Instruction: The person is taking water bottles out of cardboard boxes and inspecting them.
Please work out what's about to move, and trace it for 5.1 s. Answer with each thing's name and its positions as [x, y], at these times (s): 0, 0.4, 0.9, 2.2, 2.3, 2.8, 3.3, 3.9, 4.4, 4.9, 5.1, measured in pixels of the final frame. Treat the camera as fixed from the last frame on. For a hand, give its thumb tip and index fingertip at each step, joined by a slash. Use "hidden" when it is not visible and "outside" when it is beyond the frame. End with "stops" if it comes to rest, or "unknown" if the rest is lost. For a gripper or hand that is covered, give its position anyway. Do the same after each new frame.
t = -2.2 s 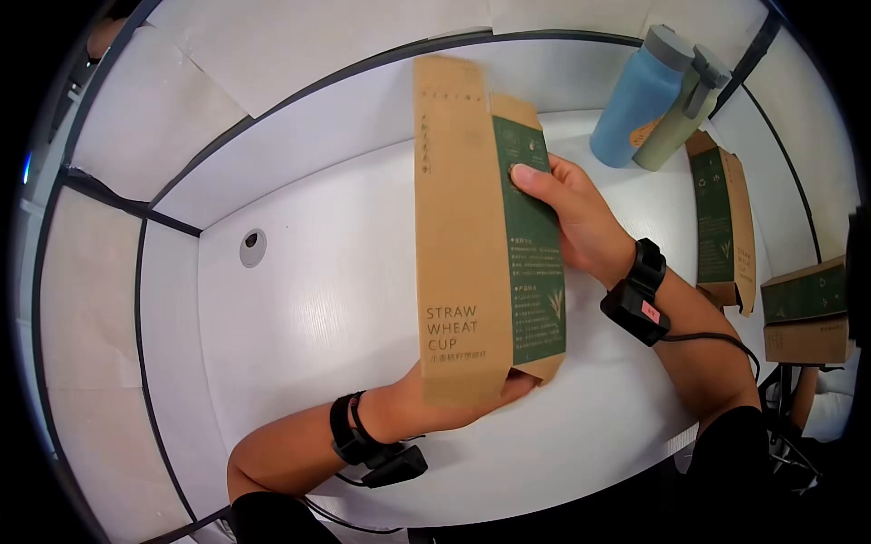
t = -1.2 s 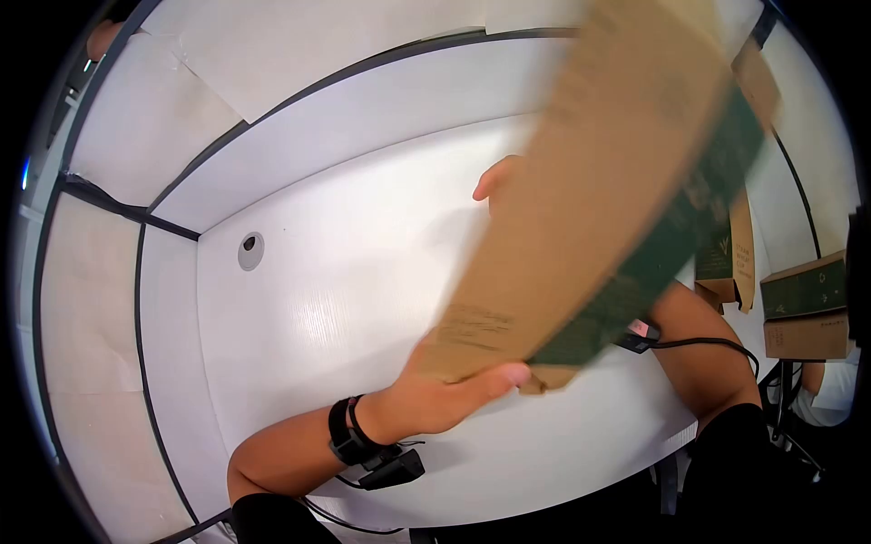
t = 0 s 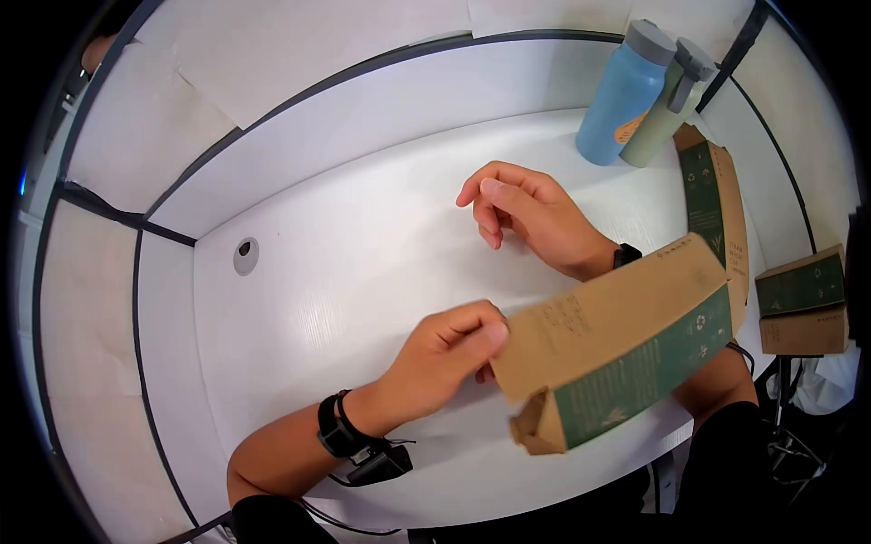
flattened brown and green cardboard box: [615, 343] [655, 352] [660, 350] [781, 138] [738, 144] [702, 201] [702, 196] [705, 195] [725, 174] [724, 170] [719, 170]
flattened brown and green cardboard box: [713, 211] [713, 211] [713, 211] [713, 211] [713, 211] [713, 211] [713, 211] [713, 211] [732, 239] [722, 227] hidden
left hand: [496, 319]/[505, 345] [533, 418]/[530, 401] [533, 447]/[572, 430] [485, 332]/[516, 287] [490, 332]/[524, 295] [499, 340]/[530, 319] [510, 349]/[533, 345] [512, 356]/[537, 361] [517, 363]/[537, 363] unknown
right hand: [486, 179]/[466, 204] [480, 185]/[464, 207] [482, 187]/[463, 207] [790, 155]/[787, 131] [761, 154]/[757, 144] [718, 179]/[720, 164] [692, 220]/[702, 179] [699, 300]/[683, 194] [719, 260]/[700, 190] [711, 241]/[699, 183] [701, 230]/[701, 185]

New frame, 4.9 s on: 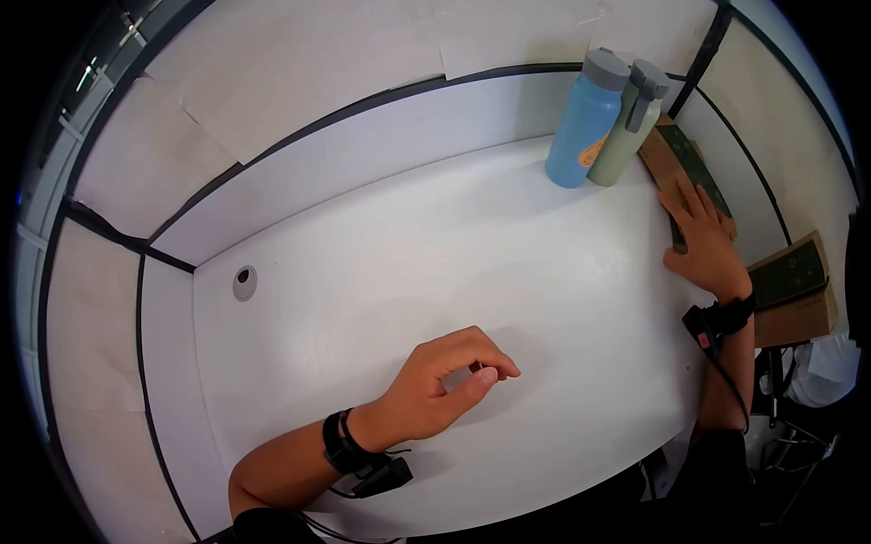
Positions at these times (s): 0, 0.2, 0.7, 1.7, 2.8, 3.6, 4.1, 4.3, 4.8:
flattened brown and green cardboard box: [687, 181] [683, 181] [682, 180] [686, 191] [681, 209] stops
flattened brown and green cardboard box: [678, 234] hidden hidden hidden [719, 207] stops
right hand: [681, 249]/[666, 195] [670, 240]/[669, 197] [672, 208]/[701, 164] [681, 222]/[691, 179] [740, 167]/[776, 136] [782, 203]/[818, 198] [788, 205]/[819, 191] [789, 202]/[822, 197] [788, 217]/[814, 198]

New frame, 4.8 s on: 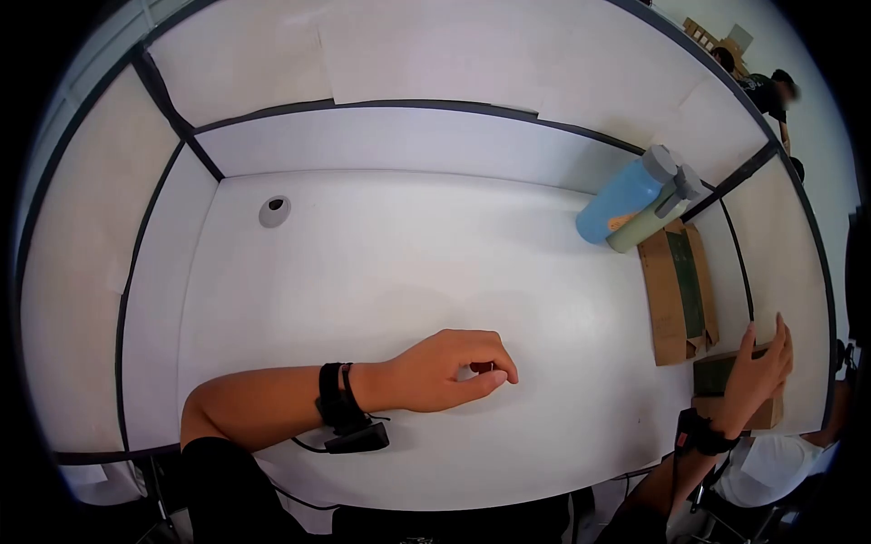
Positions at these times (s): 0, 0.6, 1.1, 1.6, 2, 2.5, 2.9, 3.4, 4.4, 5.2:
flattened brown and green cardboard box: [674, 291] [674, 291] [674, 291] [674, 291] [674, 291] [674, 291] [639, 288] [643, 295] [682, 288] [682, 288]
brown and green cardboard bottle box: [719, 374] [722, 373] [702, 358] [602, 333] [581, 384] [530, 306] [516, 289] [514, 287] [514, 298] [484, 279]
left hand: [500, 376]/[509, 379] [497, 375]/[506, 378] [496, 363]/[508, 364] [495, 365]/[510, 303] [503, 420]/[529, 303] [501, 371]/[490, 283] [502, 364]/[491, 283] [502, 365]/[493, 294] [498, 369]/[492, 291] [467, 335]/[510, 305]
right hand: [758, 324]/[785, 316] [751, 339]/[771, 334] [699, 347]/[717, 314] [659, 313]/[682, 250] [565, 443]/[603, 358] [582, 304]/[584, 239] [594, 331]/[603, 290] [599, 340]/[615, 298] [646, 305]/[644, 288] [561, 293]/[539, 221]

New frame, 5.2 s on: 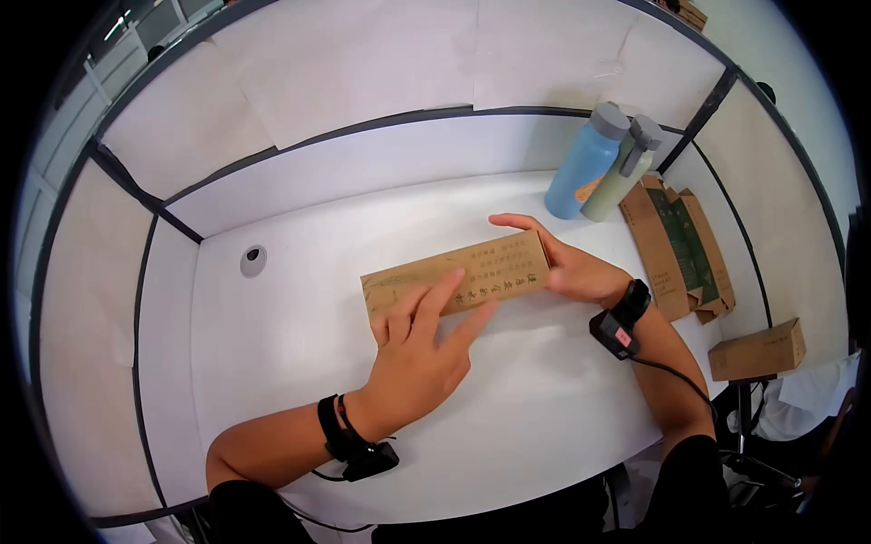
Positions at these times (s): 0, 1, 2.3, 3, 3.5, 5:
brown and green cardboard bottle box: [456, 283] [452, 310] [449, 315] [450, 313] [444, 294] [434, 280]
left hand: [450, 341]/[483, 303] [463, 360]/[496, 336] [458, 343]/[483, 302] [446, 340]/[487, 313] [438, 328]/[478, 295] [432, 323]/[474, 288]
right hand: [530, 281]/[496, 213] [536, 286]/[519, 258] [536, 303]/[555, 300] [524, 278]/[526, 266] [527, 292]/[526, 274] [516, 296]/[512, 265]

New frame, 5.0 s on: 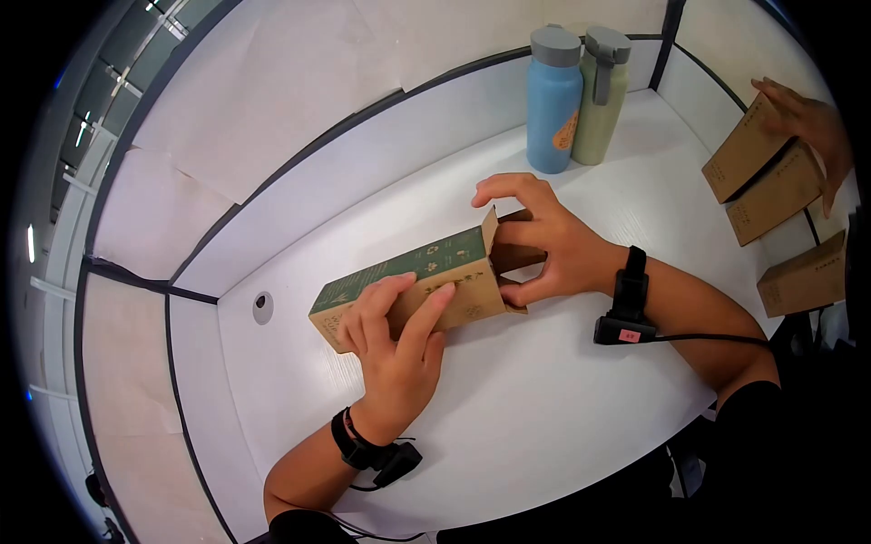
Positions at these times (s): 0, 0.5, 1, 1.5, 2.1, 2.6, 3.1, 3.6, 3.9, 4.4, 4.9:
brown and green cardboard bottle box: [411, 288] [409, 282] [411, 281] [419, 267] [418, 267] [407, 275] [413, 280] [415, 279] [416, 281] [414, 284] [442, 226]
pale green bottle with gray cap: hidden [502, 251] [512, 248] [523, 215] [528, 195] [543, 180] [557, 170] [566, 122] [587, 99] stops
left hand: [426, 330]/[449, 288] [421, 327]/[426, 285] [423, 327]/[402, 273] [417, 326]/[421, 271] [416, 322]/[445, 278] [412, 324]/[440, 276] [419, 323]/[454, 286] [419, 329]/[459, 294] [421, 329]/[461, 294] [421, 330]/[460, 295] [405, 317]/[405, 303]
right hand: [510, 279]/[493, 248] [538, 257]/[528, 202] [546, 258]/[537, 192] [585, 185]/[555, 167] [604, 141]/[556, 136] [586, 133]/[553, 112] [557, 145]/[565, 117] [535, 155]/[569, 101] [562, 142]/[594, 101] [536, 204]/[554, 136] [519, 227]/[490, 170]

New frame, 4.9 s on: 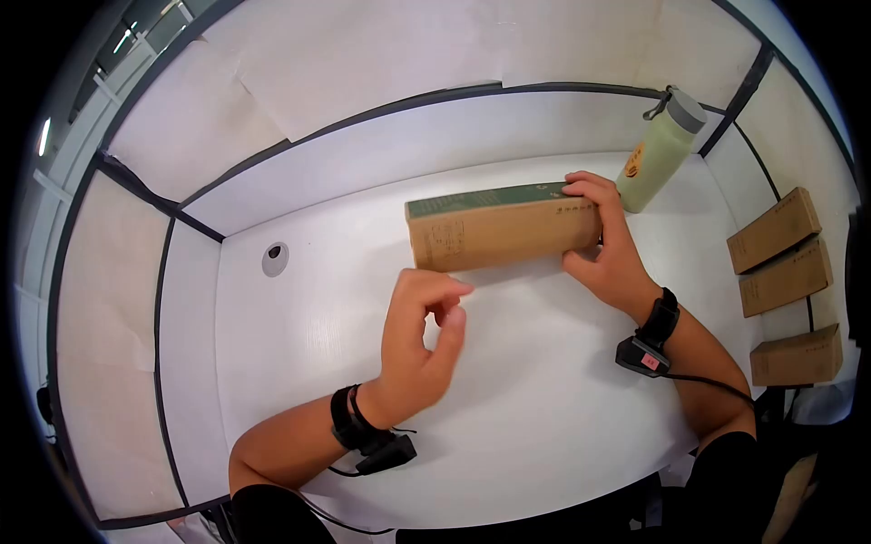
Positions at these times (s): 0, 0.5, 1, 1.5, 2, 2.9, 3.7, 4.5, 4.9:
brown and green cardboard bottle box: [504, 226] [501, 242] [504, 241] [532, 263] [528, 263] [533, 260] [529, 265] [534, 263] [540, 254]
left hand: [458, 306]/[465, 291] [431, 275]/[400, 222] [451, 278]/[412, 229] [494, 329]/[476, 267] [486, 332]/[478, 270] [451, 321]/[476, 260] [496, 329]/[477, 263] [506, 343]/[492, 262] [491, 331]/[490, 268]
right hand: [572, 248]/[567, 188] [573, 254]/[562, 195] [566, 246]/[570, 175] [553, 247]/[573, 168] [556, 249]/[567, 172] [560, 243]/[574, 170] [556, 248]/[568, 171] [560, 245]/[572, 167] [557, 242]/[585, 160]

